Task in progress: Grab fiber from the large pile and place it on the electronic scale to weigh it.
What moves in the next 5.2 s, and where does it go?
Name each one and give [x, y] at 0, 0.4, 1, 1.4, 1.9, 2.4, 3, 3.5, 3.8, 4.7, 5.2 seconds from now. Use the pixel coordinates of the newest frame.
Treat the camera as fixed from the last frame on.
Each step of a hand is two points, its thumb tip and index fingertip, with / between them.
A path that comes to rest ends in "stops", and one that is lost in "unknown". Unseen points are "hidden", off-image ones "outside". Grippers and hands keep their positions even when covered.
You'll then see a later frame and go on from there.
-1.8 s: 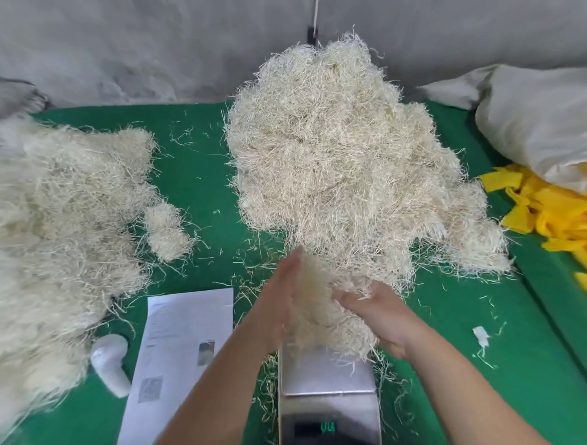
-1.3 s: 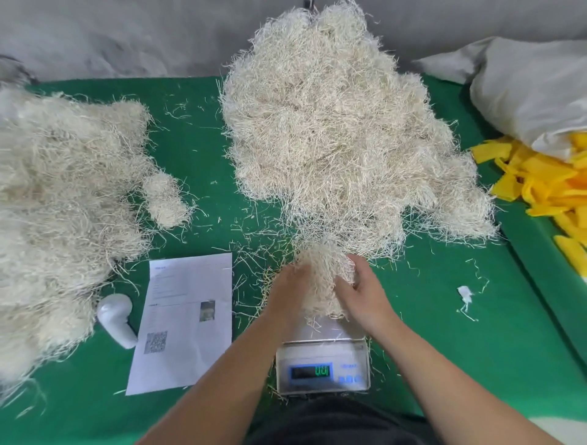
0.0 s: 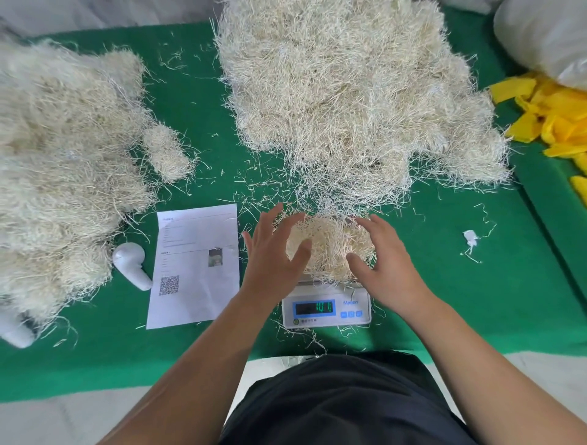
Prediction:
bundle of pale shredded fiber: [328, 246] [325, 241] outside outside outside outside [303, 52] [312, 72] [308, 77] [306, 89] [317, 76]
left hand: [308, 237]/[304, 214] [331, 210]/[336, 216] outside outside outside outside outside/[290, 37] [278, 23]/[266, 37] [301, 41]/[295, 48] [259, 10]/[265, 35] [308, 32]/[315, 54]
right hand: [349, 255]/[358, 217] [319, 228]/[318, 222] [334, 4]/outside outside outside outside outside outside/[364, 12] [306, 45]/[323, 54] [332, 8]/[331, 51] [323, 4]/[332, 24]

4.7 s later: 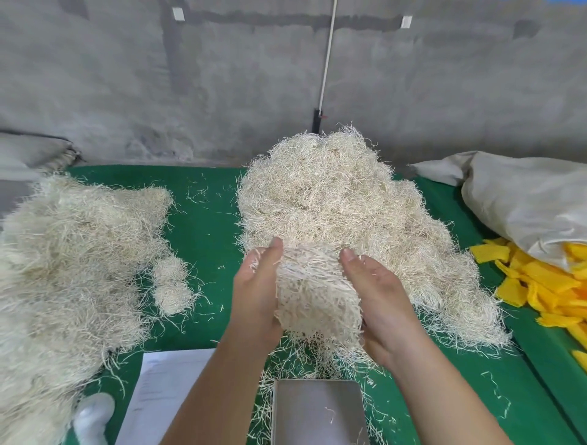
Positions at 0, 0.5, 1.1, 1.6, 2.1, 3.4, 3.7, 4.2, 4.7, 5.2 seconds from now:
bundle of pale shredded fiber: [316, 294] [327, 289] [323, 294] [327, 310] [332, 319] [289, 328] [317, 316] [322, 334] [296, 295] [219, 295]
left hand: [282, 236]/[283, 240] [321, 257]/[324, 261] [293, 279]/[305, 260] [280, 287]/[292, 288] [300, 279]/[264, 272] [268, 307]/[284, 306] [322, 342]/[340, 327] [313, 294]/[344, 315] [285, 278]/[292, 260] [231, 266]/[224, 276]
right hand: [340, 247]/[337, 255] [335, 254]/[339, 243] [337, 272]/[334, 274] [367, 258]/[361, 265] [372, 265]/[368, 268] [276, 370]/[294, 304] [316, 306]/[303, 279] [316, 313]/[293, 287] [303, 294]/[306, 259] [297, 314]/[298, 293]

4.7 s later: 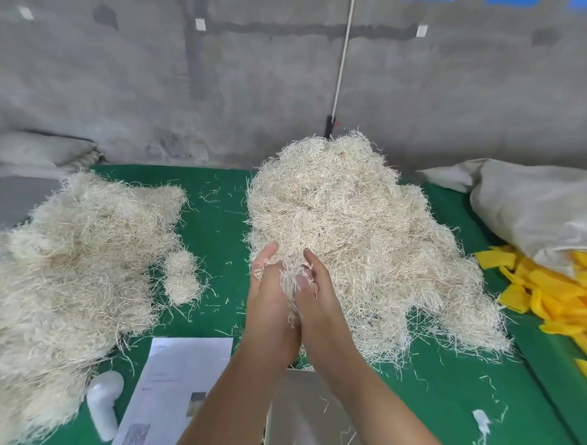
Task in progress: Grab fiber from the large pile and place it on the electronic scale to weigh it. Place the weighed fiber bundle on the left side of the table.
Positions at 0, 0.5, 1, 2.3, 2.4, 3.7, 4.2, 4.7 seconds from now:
bundle of pale shredded fiber: [291, 280] [223, 279] [14, 261] hidden hidden hidden hidden hidden
bundle of pale shredded fiber: hidden hidden hidden [333, 312] [322, 310] [283, 325] [267, 317] [245, 300]
left hand: [282, 264]/[289, 248] [233, 253]/[228, 263] [83, 286]/[65, 257] [322, 303]/[331, 302] [311, 308]/[322, 304] [293, 308]/[288, 325] [282, 293]/[262, 310] [249, 279]/[251, 282]
right hand: [296, 276]/[301, 247] [292, 299]/[295, 281] [253, 306]/[253, 289] [325, 328]/[337, 306] [319, 323]/[331, 293] [323, 314]/[308, 255] [348, 270]/[332, 257] [373, 297]/[370, 295]

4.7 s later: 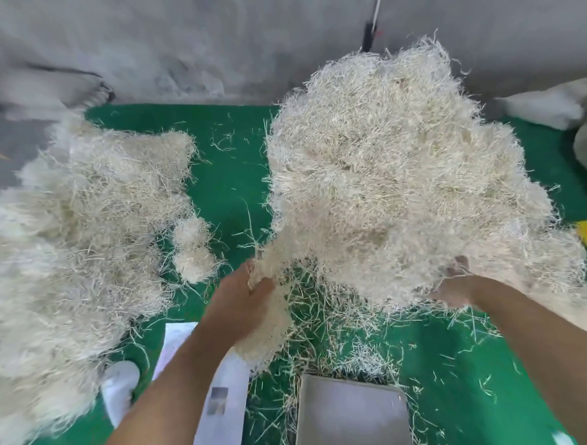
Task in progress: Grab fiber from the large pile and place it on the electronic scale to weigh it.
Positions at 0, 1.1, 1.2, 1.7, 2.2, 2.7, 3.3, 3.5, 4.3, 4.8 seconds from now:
bundle of pale shredded fiber: [266, 303] [365, 333] [376, 350] [355, 421] stops
loose tuft of pale fiber: hidden hidden hidden hidden hidden hidden hidden [380, 318] [389, 269] [365, 272]
left hand: [270, 277]/[273, 279] [352, 322]/[371, 327] [333, 335]/[345, 327] [311, 418]/[299, 366] outside/[348, 411] outside/[330, 407] [346, 412]/[345, 372] [367, 372]/[369, 347] [325, 279]/[334, 245] [313, 271]/[314, 258]
right hand: [434, 288]/[427, 282] [385, 329]/[374, 339] [398, 353]/[395, 374] outside/[398, 380] outside/[392, 424] outside/[405, 425] [407, 373]/[401, 344] [392, 324]/[396, 311] [447, 283]/[440, 262] [410, 278]/[408, 283]

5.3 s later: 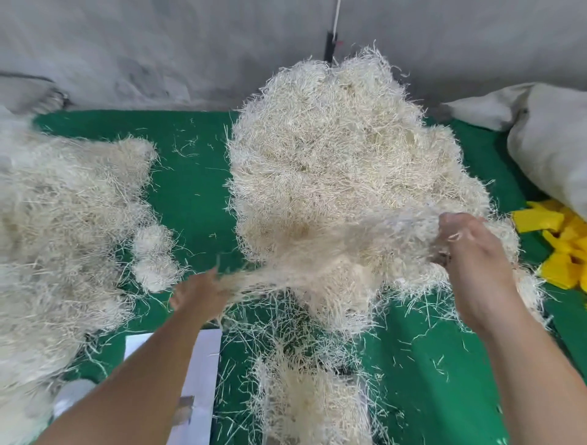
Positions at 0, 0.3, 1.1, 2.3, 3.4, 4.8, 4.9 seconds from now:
bundle of pale shredded fiber: [312, 404] [312, 404] [312, 404] [312, 404] [321, 415] [310, 419] [308, 431]
loose tuft of pale fiber: [353, 246] [346, 259] [255, 278] [265, 337] hidden hidden hidden
left hand: [226, 291]/[215, 271] [328, 282]/[292, 213] [231, 259]/[246, 268] [224, 293]/[263, 288] [299, 399]/[282, 354] [283, 444]/[284, 415] [280, 439]/[285, 418]
right hand: [447, 219]/[431, 224] [372, 236]/[367, 242] [315, 285]/[332, 302] [387, 376]/[391, 319] [334, 443]/[378, 377] outside/[325, 404] outside/[317, 421]

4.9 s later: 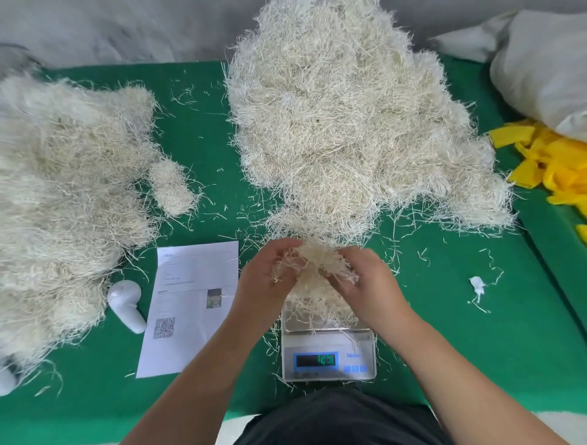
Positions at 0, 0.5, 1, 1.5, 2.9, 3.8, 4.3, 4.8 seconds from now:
bundle of pale shredded fiber: [317, 286] [325, 279] [323, 279] [323, 278] [331, 283] [331, 281] [332, 279] [323, 268]
left hand: [298, 265]/[301, 242] [325, 237]/[319, 230] [317, 227]/[301, 231] [298, 216]/[299, 211] [316, 240]/[328, 234] [317, 252]/[303, 239] [325, 227]/[326, 239] [290, 207]/[293, 214]
right hand: [322, 274]/[325, 256] [334, 230]/[327, 235] [348, 223]/[342, 227] [342, 227]/[336, 211] [354, 203]/[373, 202] [379, 152]/[376, 163] [374, 119]/[374, 129] [303, 195]/[320, 203]

